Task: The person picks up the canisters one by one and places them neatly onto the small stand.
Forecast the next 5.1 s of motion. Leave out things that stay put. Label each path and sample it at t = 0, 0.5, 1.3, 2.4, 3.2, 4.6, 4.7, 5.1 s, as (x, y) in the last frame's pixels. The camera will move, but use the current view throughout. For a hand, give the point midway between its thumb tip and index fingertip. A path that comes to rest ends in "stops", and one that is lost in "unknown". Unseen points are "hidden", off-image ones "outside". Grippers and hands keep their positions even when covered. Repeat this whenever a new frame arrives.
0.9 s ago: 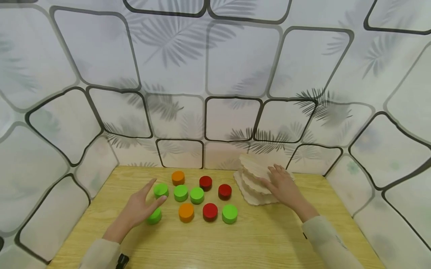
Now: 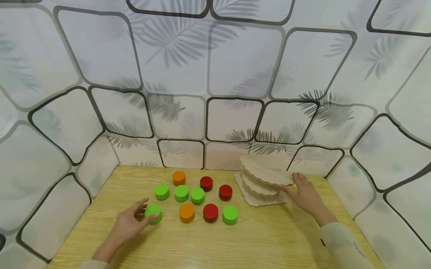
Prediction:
green round canister: (154, 214) (153, 214) (152, 214) (186, 195) (225, 180) (267, 171) (268, 171) (275, 171)
left hand: (153, 206) (155, 210) (155, 212) (188, 194) (227, 179) (269, 171) (270, 171) (276, 170)

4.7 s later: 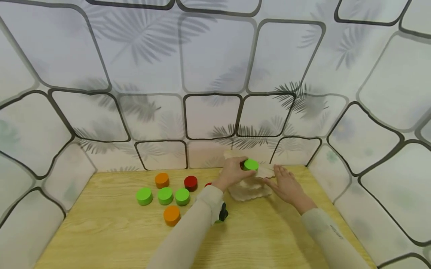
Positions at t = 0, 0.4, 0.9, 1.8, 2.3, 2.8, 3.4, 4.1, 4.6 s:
green round canister: (251, 166) (258, 165) (263, 166) (266, 165) stops
left hand: (253, 166) (259, 164) (262, 164) (264, 163) (263, 163) (250, 163) (217, 173) (184, 189) (176, 197)

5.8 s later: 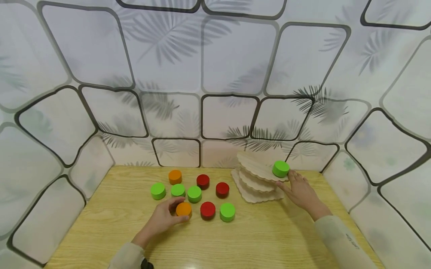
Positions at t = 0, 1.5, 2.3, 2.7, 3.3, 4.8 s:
orange round canister: (184, 211) (193, 200) (213, 188) (223, 183) (237, 177) (250, 168)
left hand: (187, 206) (197, 197) (216, 186) (226, 180) (240, 176) (253, 166)

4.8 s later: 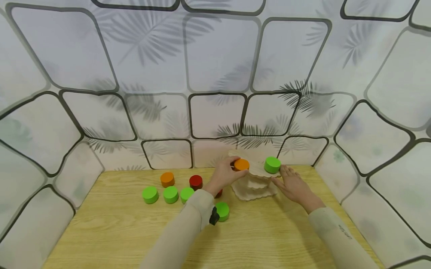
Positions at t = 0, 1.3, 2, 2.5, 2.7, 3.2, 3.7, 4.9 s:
orange round canister: (242, 167) (252, 162) (255, 162) stops
left hand: (244, 164) (253, 161) (255, 160) (256, 160) (256, 160) (257, 160) (252, 157) (212, 187)

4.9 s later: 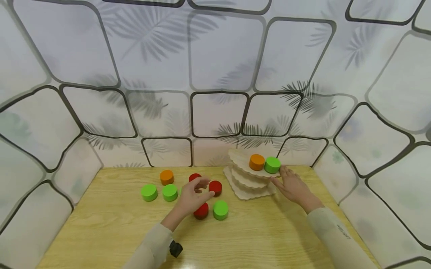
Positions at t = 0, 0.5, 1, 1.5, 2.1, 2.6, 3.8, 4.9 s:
red round canister: (201, 211) (201, 211) (201, 211) (201, 211) (201, 211) (201, 212) (205, 202) (217, 188)
left hand: (212, 186) (205, 199) (203, 205) (203, 207) (202, 209) (202, 208) (206, 199) (218, 185)

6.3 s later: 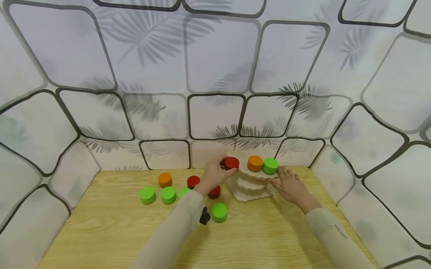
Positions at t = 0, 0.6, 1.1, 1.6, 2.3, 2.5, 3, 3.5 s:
red round canister: (232, 164) (238, 162) (240, 160) stops
left hand: (233, 163) (238, 160) (239, 158) (241, 156) (241, 156) (241, 156) (235, 155) (225, 171)

